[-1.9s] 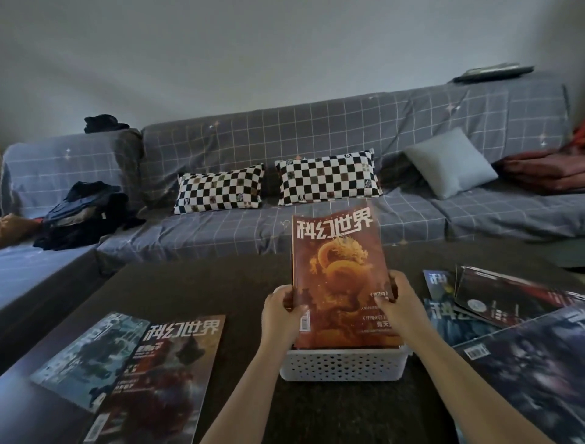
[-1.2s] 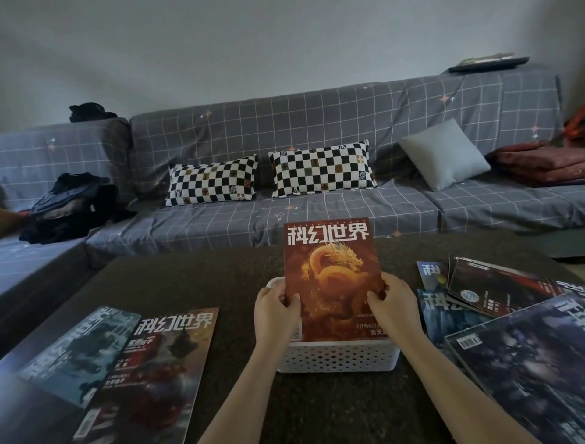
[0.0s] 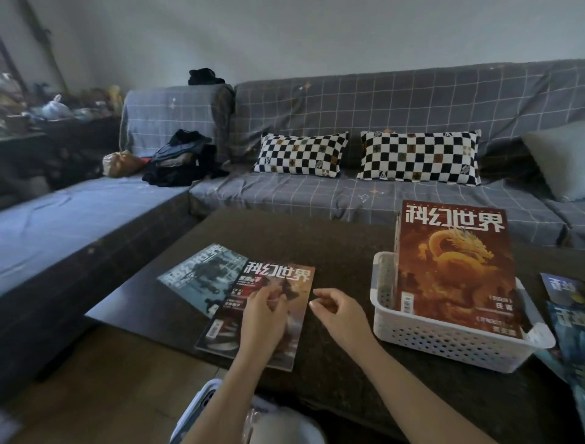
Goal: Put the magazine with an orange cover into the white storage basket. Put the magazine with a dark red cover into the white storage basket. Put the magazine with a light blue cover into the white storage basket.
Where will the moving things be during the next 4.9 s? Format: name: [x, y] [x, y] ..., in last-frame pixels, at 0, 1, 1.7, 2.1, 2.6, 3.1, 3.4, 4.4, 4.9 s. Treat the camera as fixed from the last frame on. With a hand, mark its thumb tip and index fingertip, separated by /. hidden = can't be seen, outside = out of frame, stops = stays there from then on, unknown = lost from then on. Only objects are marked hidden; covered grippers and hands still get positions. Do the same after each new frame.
dark red cover magazine: [261, 309] [275, 295] [386, 254] [464, 252] [445, 266] [438, 271] [439, 272] [455, 262] [455, 262]
light blue robot cover magazine: [205, 276] [205, 276] [205, 276] [205, 276] [205, 276] [205, 276] [205, 276] [205, 276] [220, 275]
left hand: [282, 293]/[281, 283] [240, 297]/[230, 303] [348, 252]/[338, 250] [431, 243]/[420, 242] [423, 253]/[412, 245] [420, 262]/[406, 247] [420, 261]/[407, 249] [264, 275]/[256, 264] [233, 288]/[209, 281]
right hand: [309, 300]/[312, 289] [304, 306]/[308, 304] [444, 261]/[441, 261] [535, 257]/[532, 257] [507, 265]/[502, 259] [500, 276]/[512, 265] [502, 278]/[512, 270] [292, 267]/[295, 256] [261, 275]/[273, 263]

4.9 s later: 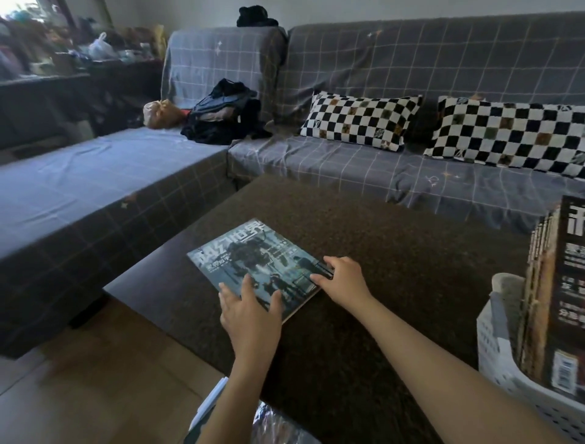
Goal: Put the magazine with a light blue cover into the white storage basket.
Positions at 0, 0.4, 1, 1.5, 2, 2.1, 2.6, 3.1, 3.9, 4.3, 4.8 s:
light blue robot cover magazine: [261, 265] [286, 285] [351, 280] outside outside outside outside outside outside outside outside
left hand: [277, 288]/[247, 271] [274, 297]/[259, 288] [313, 311]/[291, 275] [553, 310]/[507, 251] outside outside outside/[561, 268] outside/[553, 220] outside/[567, 207] outside/[580, 211] outside/[559, 206]
right hand: [311, 272]/[326, 257] [343, 297]/[349, 295] [425, 326]/[428, 324] outside outside outside outside outside outside outside outside

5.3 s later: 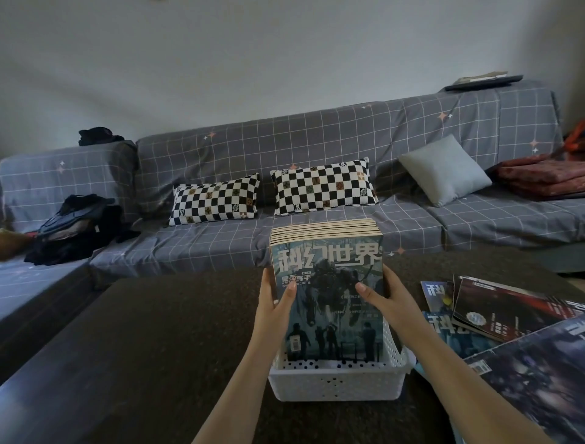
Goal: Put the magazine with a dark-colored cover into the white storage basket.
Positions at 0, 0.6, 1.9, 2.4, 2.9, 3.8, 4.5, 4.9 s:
dark purple cover magazine: [539, 380] [539, 380] [554, 388] [418, 297] [329, 265] [333, 301] stops
left hand: [297, 282]/[270, 267] [364, 333]/[358, 329] [504, 362]/[489, 363] [361, 305]/[361, 312] [281, 291]/[281, 292] [286, 307]/[284, 304] [279, 303]/[269, 290] [290, 298]/[287, 280]
right hand: [355, 285]/[369, 258] [399, 343]/[402, 320] outside [476, 307]/[489, 287] [374, 271]/[379, 267] [377, 300]/[381, 300] [372, 296]/[387, 280] [362, 290]/[373, 273]

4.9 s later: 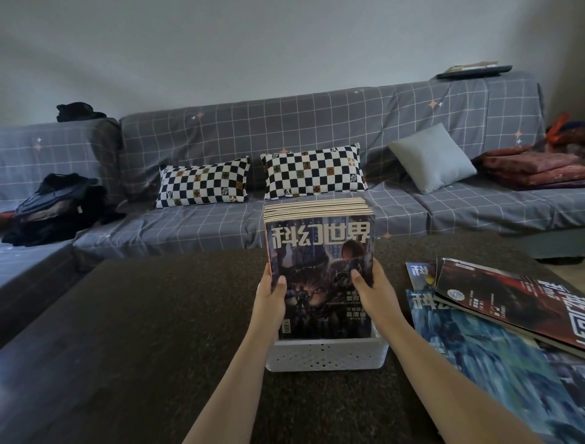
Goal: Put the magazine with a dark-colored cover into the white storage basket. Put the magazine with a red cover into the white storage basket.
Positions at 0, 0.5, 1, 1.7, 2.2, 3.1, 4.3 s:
red and black cover magazine: [512, 300] [512, 300] [512, 300] [512, 300] [510, 305] [547, 343] [382, 262]
left hand: [281, 275]/[279, 259] [287, 274]/[280, 260] [298, 288]/[296, 287] [467, 293]/[467, 291] [457, 285]/[439, 269] [530, 363]/[476, 332] [334, 257]/[324, 256]
right hand: [351, 268]/[363, 253] [351, 269]/[363, 255] [378, 284]/[389, 272] [520, 324]/[521, 318] [538, 336]/[548, 329] [575, 373]/outside [444, 285]/[443, 264]

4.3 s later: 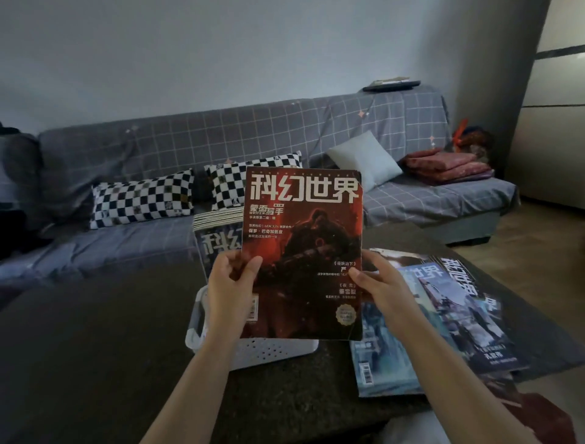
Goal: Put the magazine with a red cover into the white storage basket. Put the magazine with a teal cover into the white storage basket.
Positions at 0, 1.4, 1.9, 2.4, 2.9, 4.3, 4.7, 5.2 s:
red and black cover magazine: [303, 255] [258, 279] [258, 279] [257, 276] [257, 276] [257, 276] [257, 276] hidden
teal waterfall cover magazine: [388, 343] [388, 343] [388, 343] [388, 343] [397, 331] [311, 255] [259, 242] [258, 270]
left hand: [258, 254]/[248, 255] [217, 290]/[207, 282] [215, 288]/[213, 277] [245, 304]/[245, 298] [364, 338]/[361, 322] [266, 282]/[265, 266] [218, 275]/[215, 261] [226, 299]/[223, 309]
right hand: [351, 268]/[350, 250] [295, 272]/[303, 259] [289, 271]/[297, 254] [316, 289]/[322, 276] [410, 333]/[417, 324] [353, 267]/[360, 253] [301, 254]/[308, 241] [298, 276]/[303, 274]

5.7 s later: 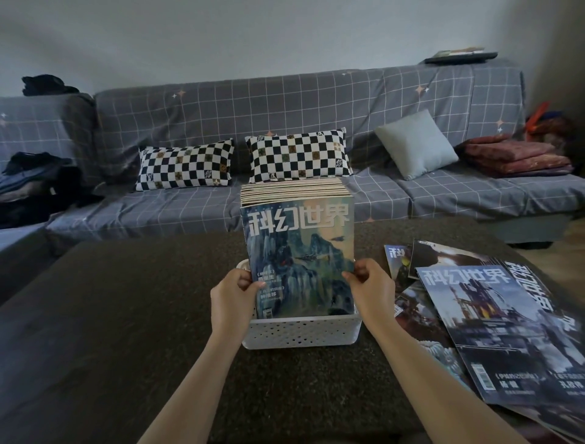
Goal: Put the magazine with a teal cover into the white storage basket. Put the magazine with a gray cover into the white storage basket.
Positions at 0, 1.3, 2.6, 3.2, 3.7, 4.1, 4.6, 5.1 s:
gray industrial tower cover magazine: [495, 328] [495, 328] [501, 322] [358, 243] [291, 235] [299, 260] stops
left hand: [262, 281]/[255, 283] [355, 283]/[352, 274] [448, 315]/[454, 314] [304, 257]/[312, 249] [253, 262]/[251, 262] [261, 282]/[257, 291] [252, 277]/[245, 269] [263, 253]/[251, 234]
right hand: [344, 271]/[350, 271] [419, 302]/[424, 286] [527, 355]/[530, 346] [401, 264]/[402, 258] [333, 251]/[336, 246] [342, 275]/[344, 273] [336, 274]/[356, 252] [324, 254]/[336, 235]

